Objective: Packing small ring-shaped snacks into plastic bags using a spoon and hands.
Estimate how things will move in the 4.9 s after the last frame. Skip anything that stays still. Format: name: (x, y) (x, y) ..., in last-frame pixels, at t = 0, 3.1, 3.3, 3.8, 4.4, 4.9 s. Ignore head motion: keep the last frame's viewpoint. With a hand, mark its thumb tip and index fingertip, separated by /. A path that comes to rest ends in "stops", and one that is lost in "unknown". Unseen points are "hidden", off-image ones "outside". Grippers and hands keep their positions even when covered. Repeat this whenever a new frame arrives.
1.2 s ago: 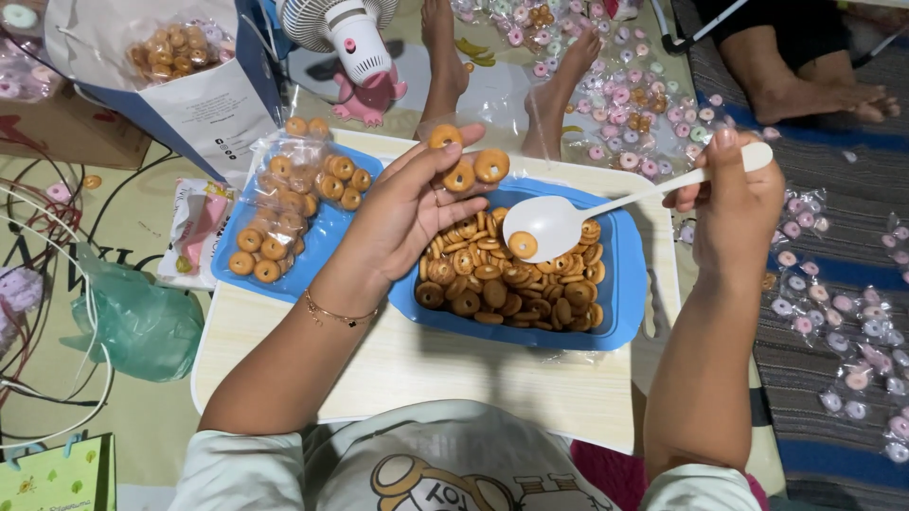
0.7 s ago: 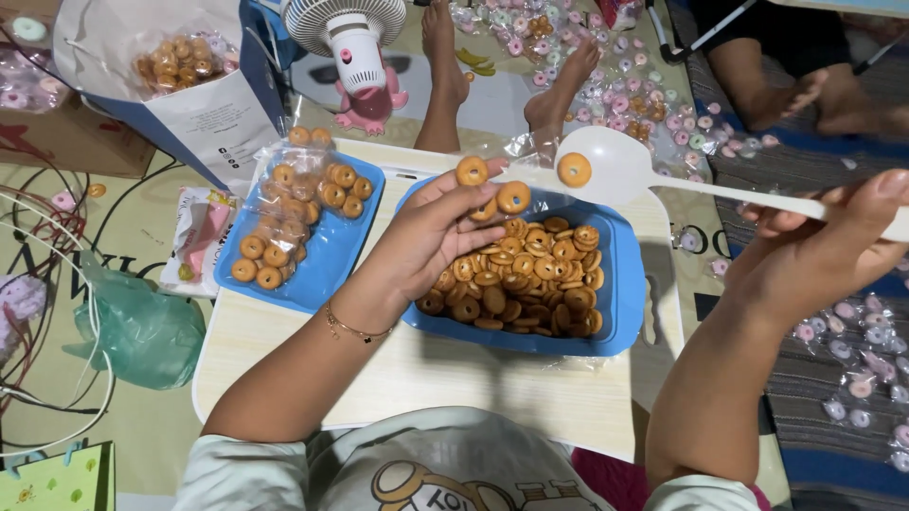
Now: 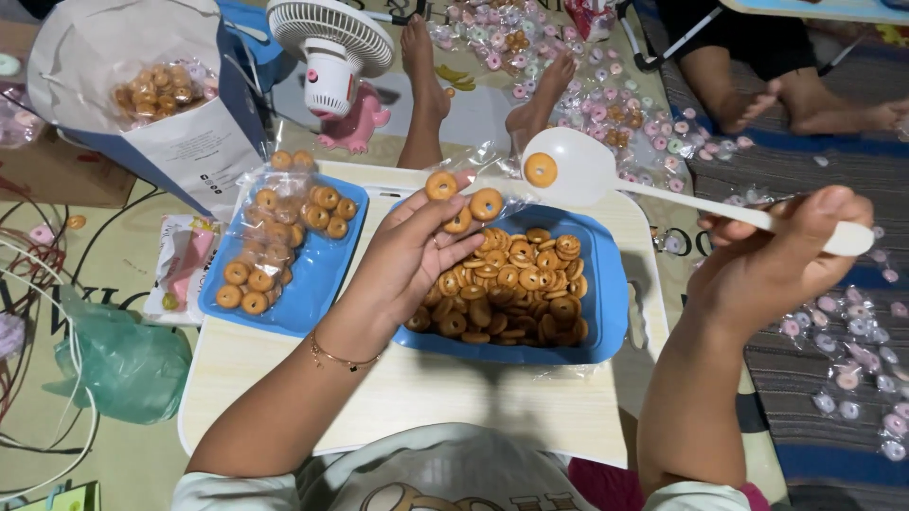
white plastic spoon: (675, 197) (762, 185) (672, 253) (586, 251) (606, 232) (564, 245)
clear bag with several ring snacks: (469, 192) (446, 175) (446, 182) (445, 181) (428, 161) (500, 221)
left hand: (452, 204)/(469, 179) (439, 175)/(453, 163) (443, 180)/(456, 169) (439, 180)/(454, 172) (410, 166)/(428, 156) (503, 236)/(524, 207)
right hand: (842, 204)/(807, 217) outside/(849, 128) (818, 260)/(757, 226) (611, 243)/(608, 228) (675, 183)/(691, 170) (586, 257)/(596, 178)

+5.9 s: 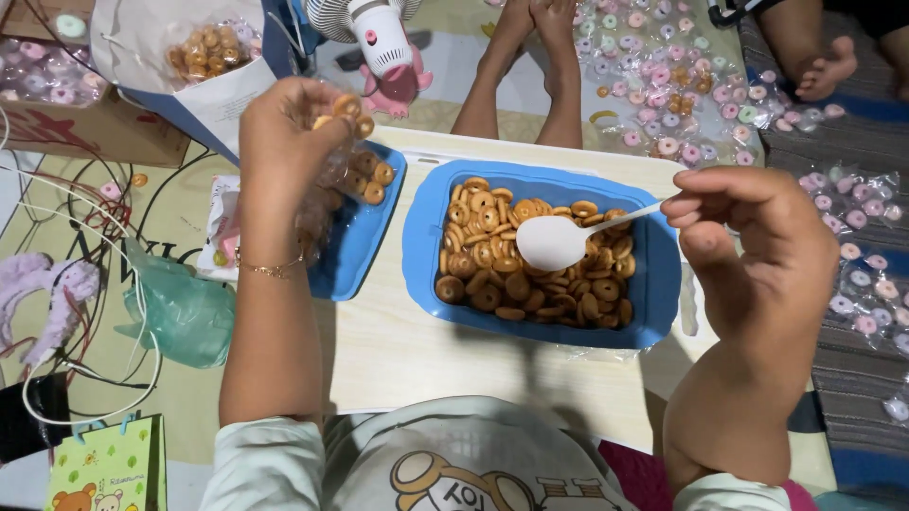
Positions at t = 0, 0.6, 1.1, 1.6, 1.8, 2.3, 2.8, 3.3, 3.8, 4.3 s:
clear bag with several ring snacks: (341, 125) (341, 152) (338, 150) (337, 152) (339, 158) (338, 186) (337, 194) (341, 190) stops
left hand: (343, 124)/(338, 104) (326, 142)/(332, 122) (333, 160)/(332, 119) (332, 164)/(326, 122) (331, 161)/(325, 123) (323, 178)/(329, 176) (319, 179)/(328, 145) (410, 163)/(411, 126) (605, 384)/(609, 385) (577, 341)/(609, 322)
right hand: (686, 226)/(697, 181) (683, 230)/(690, 189) (667, 233)/(672, 198) (659, 240)/(663, 204) (665, 237)/(668, 201) (650, 239)/(657, 206) (656, 242)/(664, 203) outside/(904, 167) (658, 307)/(662, 302) (641, 316)/(644, 308)

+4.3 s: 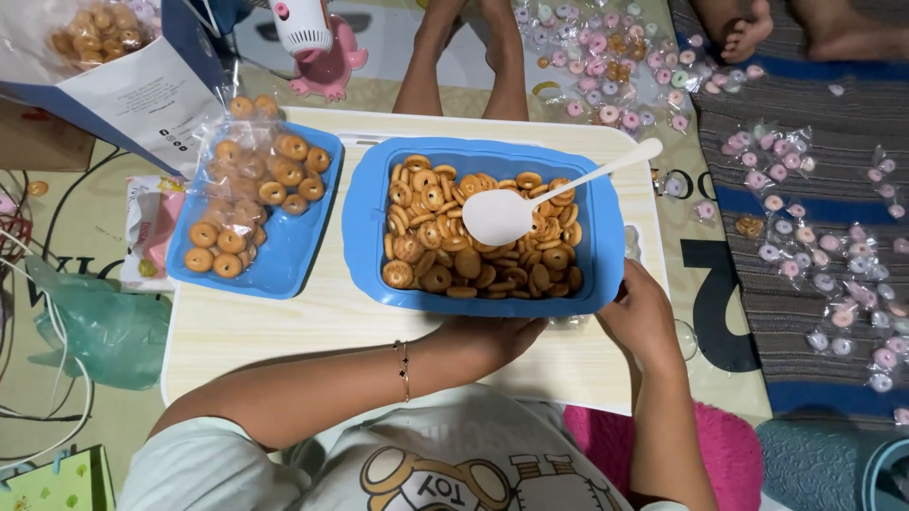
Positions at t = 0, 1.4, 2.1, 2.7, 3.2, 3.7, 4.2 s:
small clear plastic bag: hidden hidden hidden (497, 155) (504, 195) hidden hidden
spare clear plastic bag: hidden hidden hidden hidden (523, 201) (712, 235) hidden
left hand: (533, 322)/(562, 300) (533, 337)/(565, 302) (553, 406)/(581, 400) (449, 148)/(454, 131) (477, 188)/(472, 177) (485, 408)/(510, 408) (515, 302)/(521, 303)
right hand: (593, 291)/(597, 283) (569, 320)/(578, 285) (578, 320)/(578, 294) (803, 232)/(817, 221) (553, 191)/(572, 181) (731, 263)/(741, 248) (577, 312)/(579, 313)

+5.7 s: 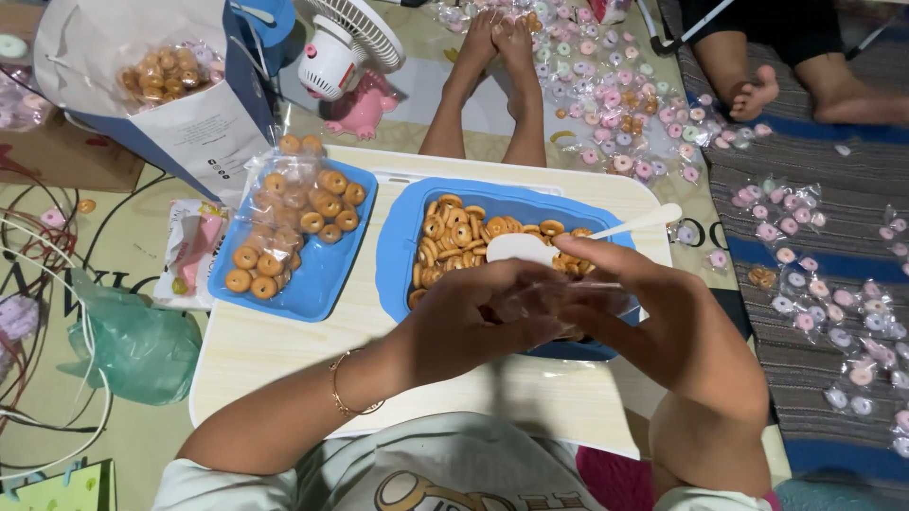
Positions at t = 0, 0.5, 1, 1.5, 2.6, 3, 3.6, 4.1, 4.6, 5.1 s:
white plastic spoon: (594, 236) (594, 236) (583, 242) (613, 218) (612, 211) (622, 216) (719, 202) (725, 206) (703, 199) (685, 212)
small clear plastic bag: (561, 298) (572, 258) (510, 221) (501, 208) (515, 228) (514, 223) (516, 247) (513, 239) (514, 243) (502, 243)
ring-shaped snack: hidden hidden hidden hidden (532, 271) (543, 284) (558, 208) (566, 209) (553, 223) hidden
left hand: (545, 333)/(560, 291) (521, 275)/(531, 270) (476, 225)/(491, 209) (476, 220)/(473, 189) (486, 232)/(492, 206) (488, 234)/(493, 210) (498, 255)/(509, 215) (493, 248)/(496, 202) stops
right hand: (568, 329)/(561, 238) (600, 290)/(623, 183) (643, 226)/(661, 185) (653, 194)/(619, 197) (659, 167)/(638, 181) (675, 156)/(659, 170) (844, 186)/(811, 196) (853, 189)/(815, 201) (825, 173)/(789, 186) (802, 231)/(769, 212)

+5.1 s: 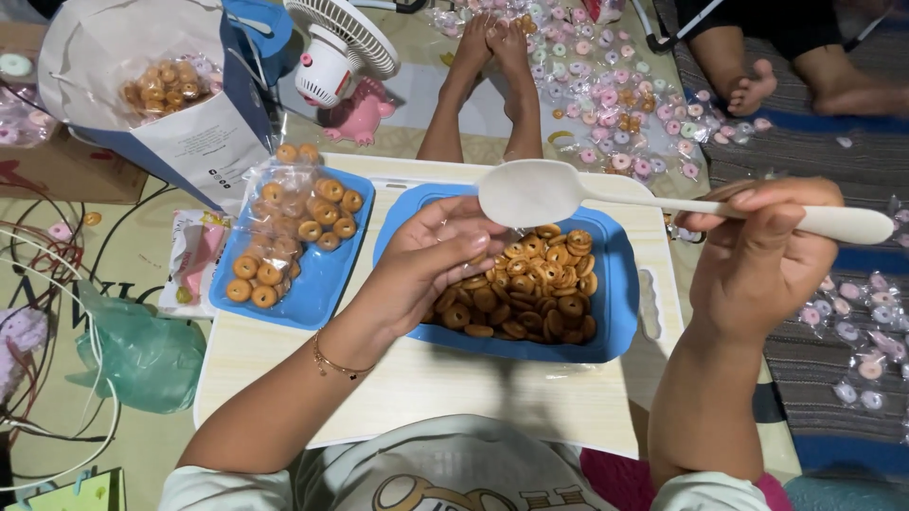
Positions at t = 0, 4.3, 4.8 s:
white plastic spoon: (668, 203) (596, 244) (596, 244)
small clear plastic bag: (490, 241) (464, 196) (461, 187)
left hand: (476, 244)/(483, 206) (420, 193)/(460, 177) (420, 186)/(460, 172)

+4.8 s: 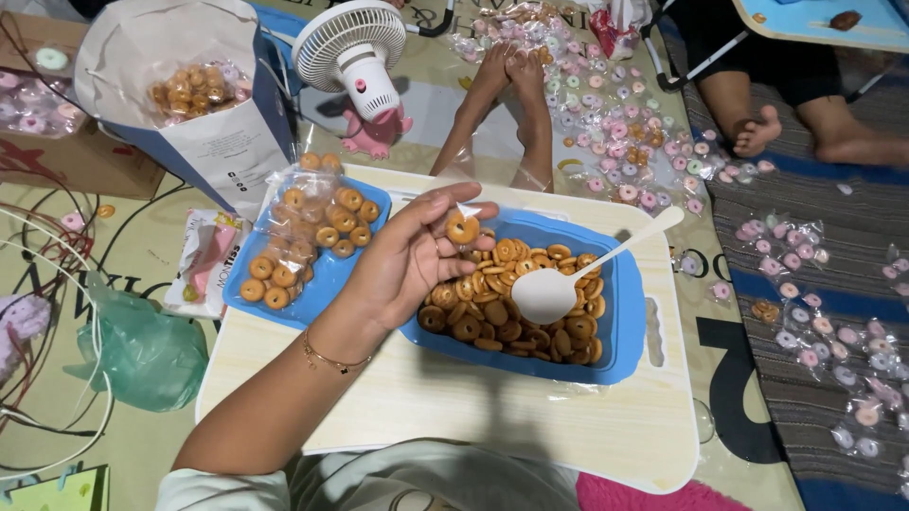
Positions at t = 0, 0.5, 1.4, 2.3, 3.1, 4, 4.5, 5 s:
white plastic spoon: (596, 263) (596, 263) (623, 214) (637, 245) (621, 238) (621, 235) (589, 244) (634, 218)

